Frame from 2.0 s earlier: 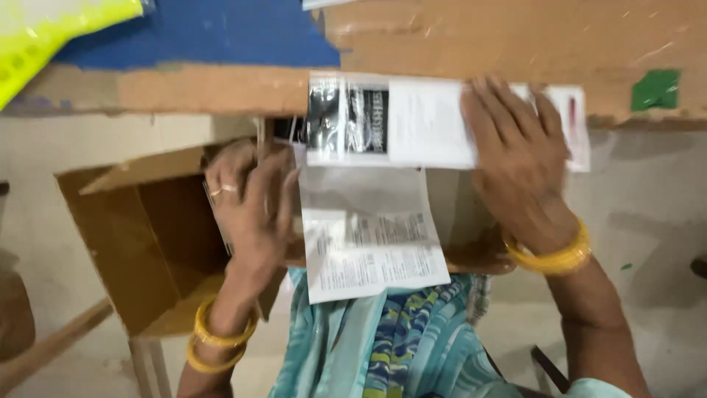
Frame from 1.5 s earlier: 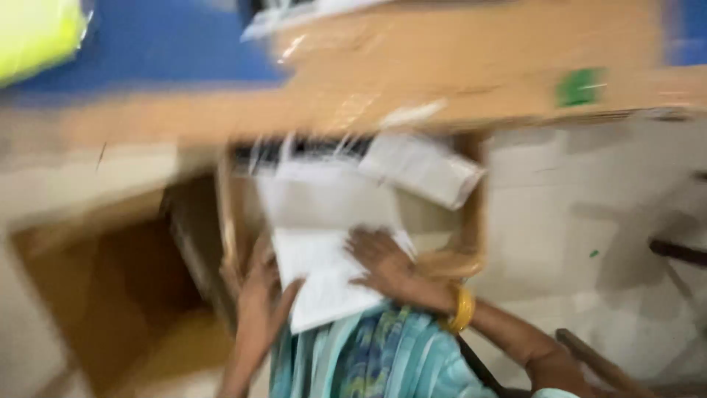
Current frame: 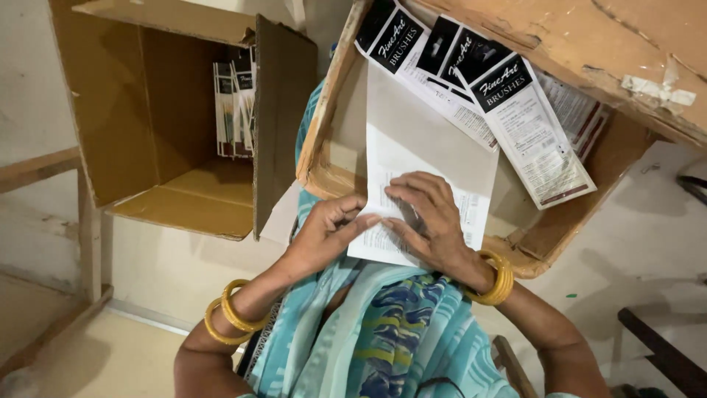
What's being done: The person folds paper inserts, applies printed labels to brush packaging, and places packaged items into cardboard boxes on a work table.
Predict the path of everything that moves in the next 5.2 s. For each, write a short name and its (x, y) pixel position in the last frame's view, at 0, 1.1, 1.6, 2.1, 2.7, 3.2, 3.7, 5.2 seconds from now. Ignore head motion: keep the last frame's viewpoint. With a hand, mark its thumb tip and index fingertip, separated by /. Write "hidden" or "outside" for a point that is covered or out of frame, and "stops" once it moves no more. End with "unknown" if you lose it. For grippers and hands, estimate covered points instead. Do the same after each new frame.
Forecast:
white label backing sheet: (425, 166) (407, 175) (420, 192) stops
printed white label: (400, 216) (533, 157) (486, 142) (499, 95) (664, 18) outside outside outside
left hand: (375, 224)/(363, 228) (357, 204)/(345, 167) (457, 155)/(468, 131) (473, 103)/(479, 77) (605, 18)/outside outside outside (493, 26)/outside
right hand: (386, 221)/(391, 189) (549, 187)/(543, 178) outside (635, 136)/outside outside outside outside/(696, 4) (544, 77)/outside

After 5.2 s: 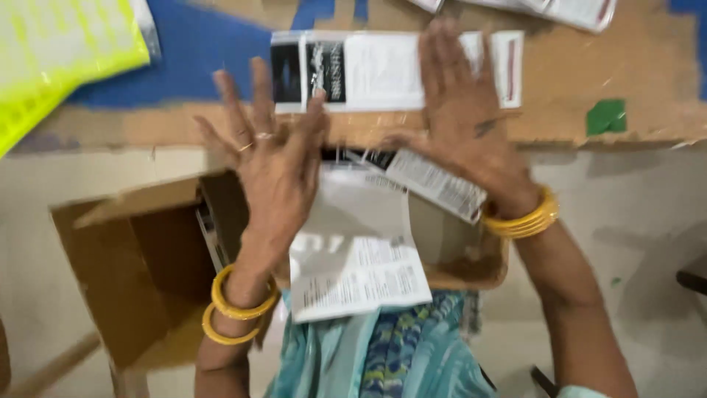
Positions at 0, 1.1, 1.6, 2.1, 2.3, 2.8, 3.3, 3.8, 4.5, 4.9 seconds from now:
FineArt brush packet: (398, 72) (385, 164) stops
white label backing sheet: (356, 243) (340, 220) (341, 216) (342, 208) (344, 204) (347, 218) (347, 213) (345, 213) (355, 210) (356, 208)
printed white label: (395, 69) (399, 173) stops
printed white label: hidden (319, 264) (323, 261) (338, 266) (365, 237) (328, 265) (328, 264) (328, 271) (338, 265) (355, 271)
left hand: (323, 131)/(330, 106) (317, 294)/(329, 285) (318, 293)/(324, 286) (322, 292)/(328, 284) (311, 302)/(325, 297) (306, 277)/(305, 300) (313, 276)/(328, 266) (315, 287)/(330, 265) (316, 284)/(318, 259) (333, 275)/(336, 269)
right hand: (382, 143)/(427, 36) (326, 292)/(320, 277) (334, 288)/(330, 272) (348, 268)/(345, 262) (373, 229)/(371, 229) (338, 278)/(340, 274) (339, 273)/(330, 256) (330, 291)/(328, 270) (357, 280)/(357, 276) (351, 262)/(341, 252)

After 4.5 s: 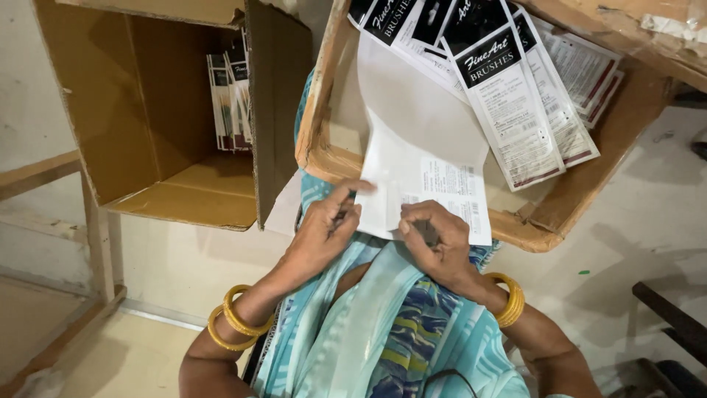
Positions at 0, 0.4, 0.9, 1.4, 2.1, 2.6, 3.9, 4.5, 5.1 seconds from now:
white label backing sheet: (425, 144) (429, 142) (416, 143) (412, 136) (412, 132) (412, 131) (400, 133) stops
printed white label: (387, 199) (404, 213) (387, 239) (396, 202) (387, 192) (387, 191) (377, 200) (363, 222) (381, 171)
left hand: (357, 211)/(367, 184) (377, 208)/(383, 203) (364, 203)/(370, 188) (351, 202)/(343, 166) (382, 216)/(342, 160) (375, 212)/(331, 161) (385, 216)/(353, 167) (381, 217)/(356, 168) (379, 214)/(356, 175)
right hand: (402, 222)/(404, 219) (403, 201)/(396, 185) (410, 260)/(401, 244) (404, 187)/(405, 176) (397, 176)/(400, 168) (397, 191)/(378, 159) (397, 201)/(411, 144) (391, 231)/(389, 221) (404, 178)/(407, 141)

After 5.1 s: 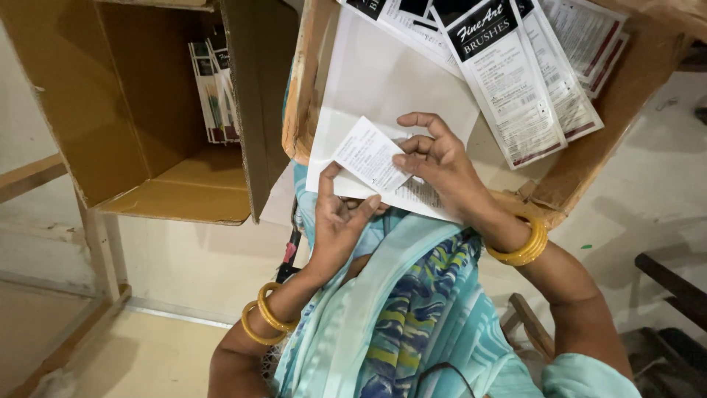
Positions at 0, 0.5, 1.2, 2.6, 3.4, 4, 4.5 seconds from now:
white label backing sheet: (392, 108) (393, 113) (400, 139) (425, 140) stops
printed white label: (373, 155) (364, 182) (432, 124) outside outside outside outside
left hand: (374, 200)/(348, 161) (379, 203)/(349, 158) (366, 208)/(348, 157) outside outside outside outside
right hand: (398, 161)/(400, 122) (385, 179)/(387, 126) (483, 128)/(533, 62) outside outside outside outside

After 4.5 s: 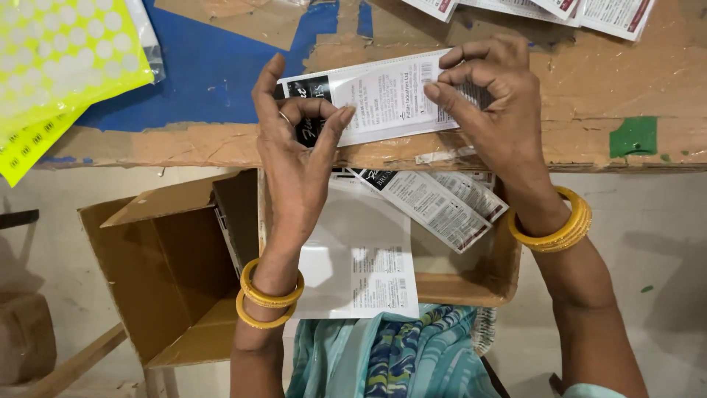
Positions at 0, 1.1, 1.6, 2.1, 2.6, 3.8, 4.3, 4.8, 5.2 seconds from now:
FineArt brush packet: (392, 97) (392, 97) (392, 97) (376, 90) (430, 175) (442, 181) stops
FineArt brush packet: hidden hidden hidden hidden hidden hidden hidden outside (391, 57)
white label backing sheet: (356, 252) (356, 252) (356, 252) (356, 252) (356, 252) (343, 227) (357, 243) stops
printed white label: (392, 97) (382, 95) (383, 93) (380, 84) (446, 176) stops
printed white label: hidden hidden hidden hidden (377, 276) (399, 250) (359, 240) (370, 211) (339, 181)
left hand: (345, 111)/(277, 57) (329, 110)/(264, 55) (329, 107)/(255, 57) (333, 151)/(321, 113) (306, 317)/(319, 319) (357, 297)/(368, 303) (357, 288)/(364, 259) (352, 237)/(364, 216) (321, 208)/(325, 184)
right hand: (428, 91)/(436, 85) (420, 99)/(425, 94) (411, 95)/(439, 56) (358, 166)/(379, 57) (441, 238)/(432, 207) (409, 238)/(405, 240) (376, 272)/(374, 268) outside (423, 105)/(416, 27)

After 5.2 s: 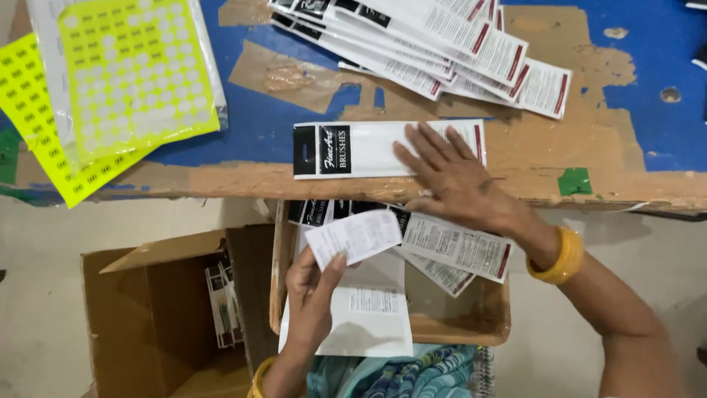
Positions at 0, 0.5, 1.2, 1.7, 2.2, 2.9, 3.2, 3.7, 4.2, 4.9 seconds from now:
FineArt brush packet: (389, 149) (386, 161) (386, 161) (386, 161) (386, 161) (386, 161) (386, 161) (392, 160) (414, 187) (416, 233)
printed white label: (353, 238) (396, 207) (409, 201) (404, 160) (392, 158) (388, 160) (389, 159) (397, 158) (414, 188) (424, 240)
left hand: (340, 258)/(343, 240) (387, 236)/(393, 212) (393, 215)/(403, 200) (372, 171)/(332, 133) (362, 165)/(325, 127) (358, 165)/(317, 129) (358, 165)/(318, 128) (375, 170)/(377, 137) (268, 255)/(247, 239) (357, 343)/(361, 331)
right hand: (417, 182)/(410, 131) (448, 208)/(455, 199) (449, 201)/(463, 192) (436, 158)/(443, 153) (419, 156)/(425, 151) (415, 156)/(421, 153) (414, 156)/(422, 153) (375, 177)/(399, 114) (439, 198)/(423, 170) (393, 345)/(380, 330)

